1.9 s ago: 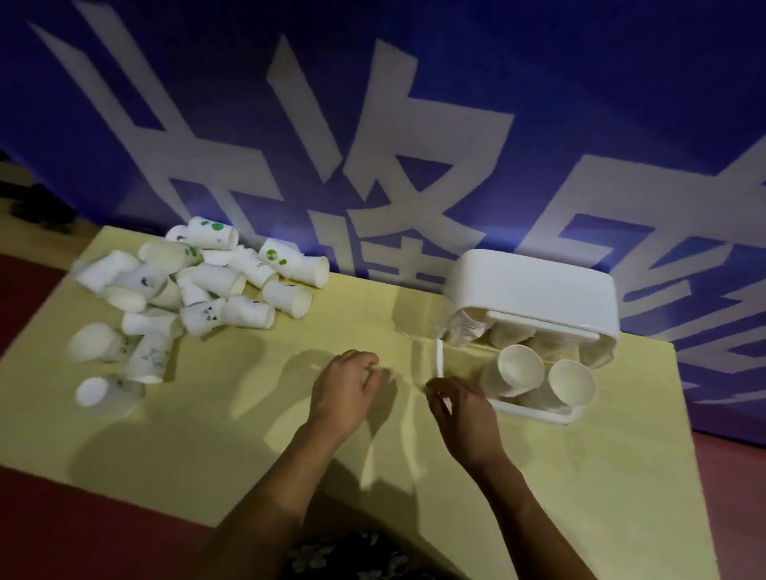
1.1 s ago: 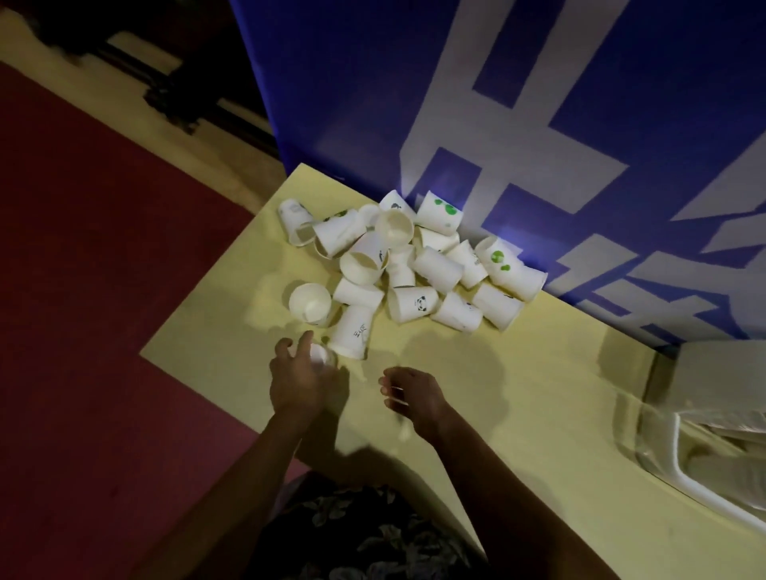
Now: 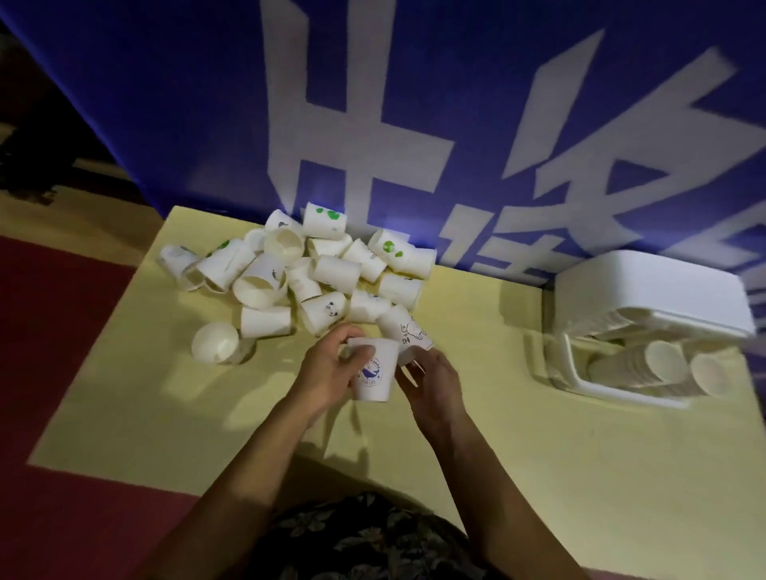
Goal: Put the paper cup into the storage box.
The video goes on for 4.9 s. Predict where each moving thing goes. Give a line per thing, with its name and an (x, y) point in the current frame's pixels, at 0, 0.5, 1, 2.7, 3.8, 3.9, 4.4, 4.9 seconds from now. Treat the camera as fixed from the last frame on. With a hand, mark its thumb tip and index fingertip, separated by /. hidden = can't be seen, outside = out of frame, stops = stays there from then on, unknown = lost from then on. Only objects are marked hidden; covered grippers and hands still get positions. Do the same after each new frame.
paper cup with blue round logo: (372, 368) (530, 362) (701, 349) hidden hidden hidden hidden hidden
paper cup with cartoon line drawing: (406, 332) (599, 376) outside hidden hidden hidden hidden hidden
white paper cup with small dark print: (266, 322) (266, 322) (266, 322) (266, 322) (335, 335) (345, 332) (461, 334) (641, 340)
white paper cup: (369, 307) (369, 307) (369, 307) (369, 307) (386, 335) (407, 339) (536, 344) (720, 363)
left hand: (372, 349)/(368, 343) (546, 366)/(544, 369) (734, 374)/(729, 372) (303, 430)/(286, 451) (329, 330)/(323, 337) (344, 331)/(336, 341) (483, 347)/(481, 350) (703, 371)/(702, 362)
right hand: (405, 359)/(410, 351) (625, 391)/(616, 394) outside (437, 413)/(430, 405) (389, 332)/(390, 331) (407, 339)/(407, 339) (549, 364)/(543, 366) (742, 396)/(736, 381)

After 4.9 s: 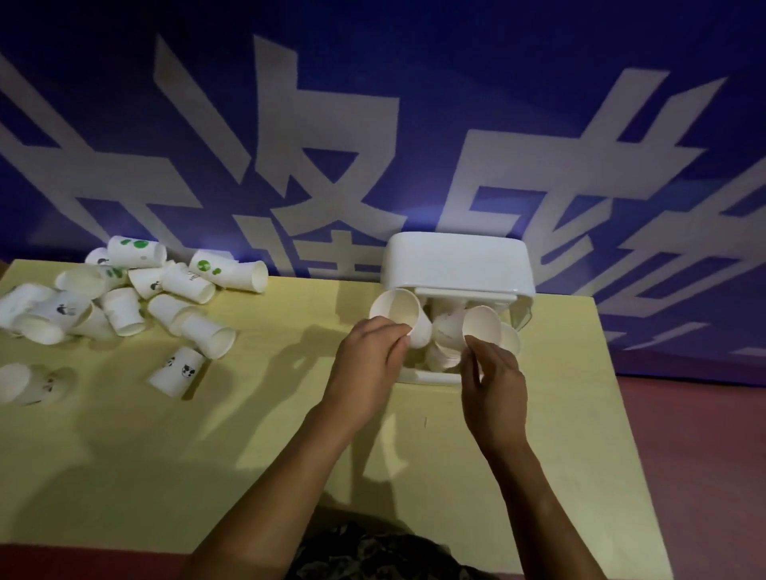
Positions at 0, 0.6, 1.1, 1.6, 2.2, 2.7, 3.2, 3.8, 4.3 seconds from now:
white paper cup with small dark print: (402, 317) (458, 330) hidden hidden hidden hidden hidden hidden hidden
white paper cup: (468, 328) (505, 340) hidden hidden hidden hidden hidden hidden hidden
paper cup with panda print: (177, 372) (177, 372) (177, 372) (177, 372) (201, 376) (221, 346) (293, 311) (444, 313) (444, 331)
paper cup with dark cartoon figure: (208, 335) (208, 335) (208, 335) (208, 335) (212, 313) (246, 325) (324, 317) (518, 323) (505, 334)
left hand: (402, 337)/(410, 329) (459, 345)/(459, 354) (391, 354)/(395, 352) (215, 394)/(218, 404) (160, 374)/(154, 380) (167, 338)/(169, 346) (249, 312)/(251, 315) (449, 330)/(452, 335) (461, 345)/(460, 355)
right hand: (469, 357)/(465, 343) (506, 365)/(500, 370) (458, 370)/(455, 369) (299, 390)/(303, 390) (214, 325)/(224, 329) (249, 341)/(248, 343) (333, 336)/(328, 337) (517, 352)/(512, 337) (510, 355)/(497, 361)

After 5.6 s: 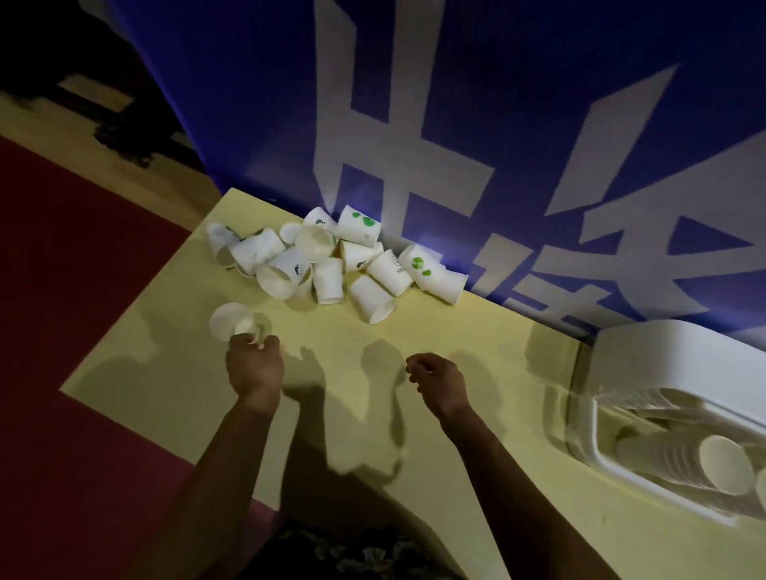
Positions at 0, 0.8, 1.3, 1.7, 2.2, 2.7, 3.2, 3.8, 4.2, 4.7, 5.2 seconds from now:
paper cup with black print: (235, 323) (283, 335) (416, 344) (560, 388) (696, 428) (672, 436) hidden hidden hidden hidden hidden
plain white paper cup: (371, 299) (374, 303) (482, 351) (653, 434) outside outside hidden hidden hidden hidden hidden
stack of nested paper cups: (688, 460) (688, 460) (688, 460) (688, 460) (688, 460) (688, 460) (674, 449) (694, 445) (686, 443) stops
stack of nested paper cups: (754, 493) (754, 493) (754, 493) (754, 493) (754, 493) (754, 493) (763, 492) outside outside stops
left hand: (271, 338)/(256, 337) (269, 322)/(270, 324) (419, 356)/(423, 354) (619, 432)/(622, 431) outside (759, 488)/(742, 490) (709, 471)/(656, 435) (733, 472)/(702, 453) (551, 420)/(544, 408) (316, 304)/(309, 302) (293, 275)/(290, 287)
right hand: (413, 367)/(404, 369) (377, 312)/(376, 318) (496, 376)/(491, 374) (684, 476)/(684, 466) outside outside outside (765, 496)/(749, 486) (589, 469)/(582, 468) (447, 349)/(441, 348) (442, 292)/(452, 291)

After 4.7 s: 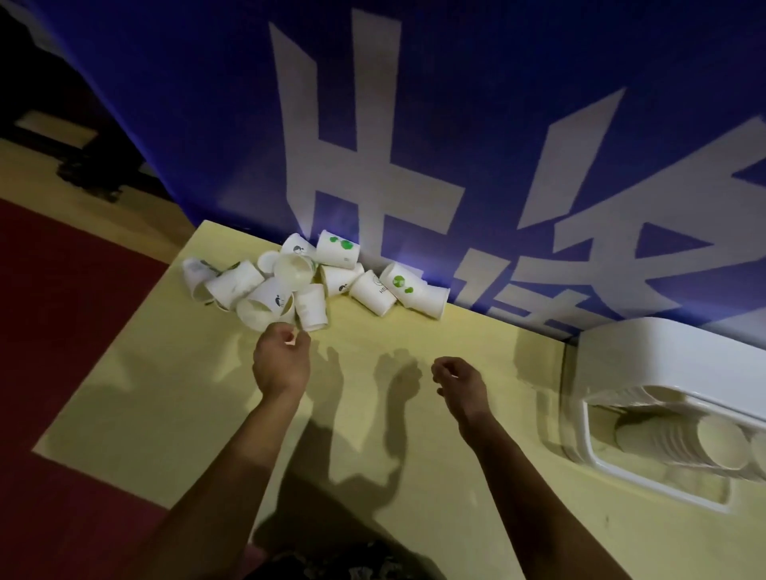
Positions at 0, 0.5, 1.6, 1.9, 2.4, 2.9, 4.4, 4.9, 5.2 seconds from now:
paper cup with dark blue figure: (264, 304) (268, 299) (494, 401) (608, 430) (615, 439) hidden hidden hidden hidden
white paper cup with faint print: (429, 300) (432, 298) (564, 451) (656, 477) (700, 504) (627, 435) hidden hidden hidden
paper cup with green leaf print: (235, 285) (235, 285) (235, 285) (235, 285) (235, 285) (235, 285) (236, 279) (275, 294) (346, 322)
paper cup with gray lettering: (372, 293) (372, 293) (372, 293) (372, 293) (372, 293) (372, 293) (360, 289) (368, 317) (420, 341)
left hand: (301, 334)/(294, 333) (275, 306)/(273, 319) (501, 420)/(501, 416) (629, 457)/(628, 451) (640, 466)/(636, 463) (567, 463)/(571, 456) (226, 289)/(230, 295) (264, 305)/(264, 312) (341, 333)/(342, 336)
right hand: (436, 367)/(431, 367) (427, 308)/(437, 306) (580, 477)/(585, 462) (673, 518)/(678, 499) (740, 550)/(743, 535) (649, 480)/(639, 474) (354, 302)/(364, 275) (368, 329)/(370, 323) (420, 365)/(423, 361)

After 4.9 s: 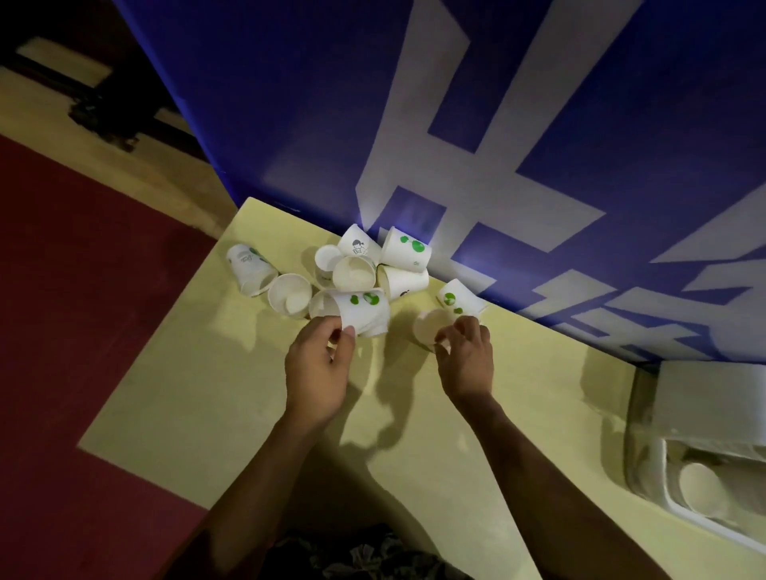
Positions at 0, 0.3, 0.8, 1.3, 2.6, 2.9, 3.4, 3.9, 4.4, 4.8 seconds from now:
paper cup with green leaf print: (352, 311) (435, 354) (612, 450) (736, 501) hidden hidden hidden hidden hidden hidden
paper cup with gray lettering: (434, 328) (504, 371) (740, 515) (708, 487) hidden hidden hidden hidden hidden hidden
white paper cup: (323, 306) (323, 306) (323, 306) (323, 306) (323, 306) (323, 306) (331, 305) (371, 340) (496, 411) (637, 471)
paper cup with light green spots: (461, 300) (461, 300) (461, 300) (461, 300) (461, 300) (461, 300) (461, 305) (465, 328) (569, 430) (748, 507)
left hand: (345, 328)/(344, 335) (436, 372)/(436, 374) (626, 478)/(621, 469) (763, 543)/(759, 525) (570, 434)/(566, 423) (416, 373)/(414, 367) (358, 331)/(352, 313) (372, 350)/(380, 337) (505, 438)/(514, 432) (662, 512)/(674, 514)
right hand: (441, 347)/(443, 341) (513, 407)/(519, 404) (751, 562)/(756, 547) (730, 541)/(712, 527) (635, 487)/(626, 484) (525, 425)/(517, 427) (463, 330)/(462, 332) (474, 341)/(471, 348) (580, 470)/(588, 454) (762, 554)/outside

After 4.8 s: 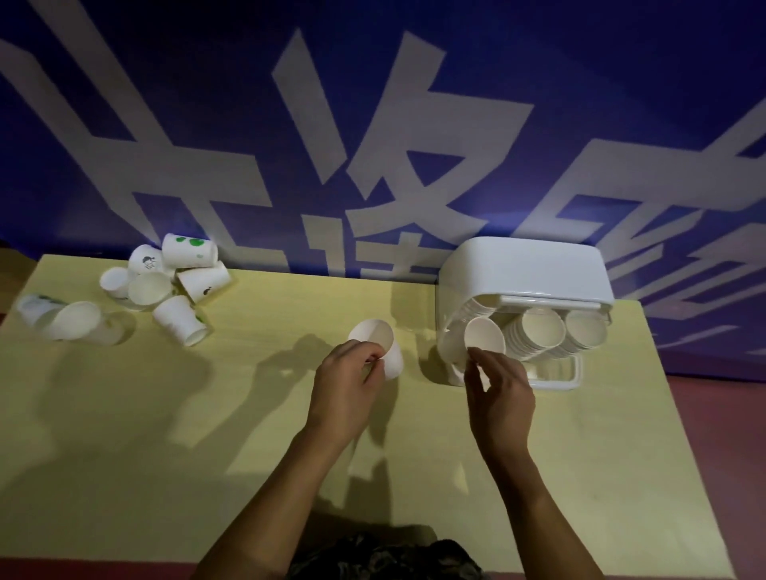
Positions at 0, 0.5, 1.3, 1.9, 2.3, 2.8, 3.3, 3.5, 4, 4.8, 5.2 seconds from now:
white paper cup: (377, 347) (447, 337) (482, 346) hidden hidden hidden hidden hidden hidden hidden hidden
paper cup with light green spots: (472, 342) (485, 350) hidden hidden hidden hidden hidden hidden hidden hidden hidden
paper cup with yellow print: (84, 323) (84, 323) (84, 323) (84, 323) (84, 323) (84, 319) (114, 341) (127, 353) (188, 339) (416, 349) (456, 333)
white paper cup with pale markings: (181, 321) (181, 321) (181, 321) (181, 321) (181, 321) (181, 321) (175, 325) (194, 356) (259, 364) (506, 346) (484, 350)
left hand: (377, 363)/(383, 361) (454, 358)/(460, 351) (488, 361)/(492, 369) (370, 366)/(368, 350) (176, 367)/(180, 353) (77, 340)/(74, 322) (99, 349)/(108, 341) (109, 362)/(121, 350) (158, 345)/(162, 349) (422, 372)/(426, 361) (478, 358)/(482, 348)
right hand: (470, 368)/(470, 352) (485, 372)/(476, 375) (515, 396)/(507, 384) (431, 382)/(429, 375) (288, 374)/(286, 366) (169, 351)/(176, 331) (149, 323)/(163, 298) (172, 344)/(182, 327) (238, 372)/(234, 369) (509, 377)/(506, 371) (497, 373)/(485, 373)

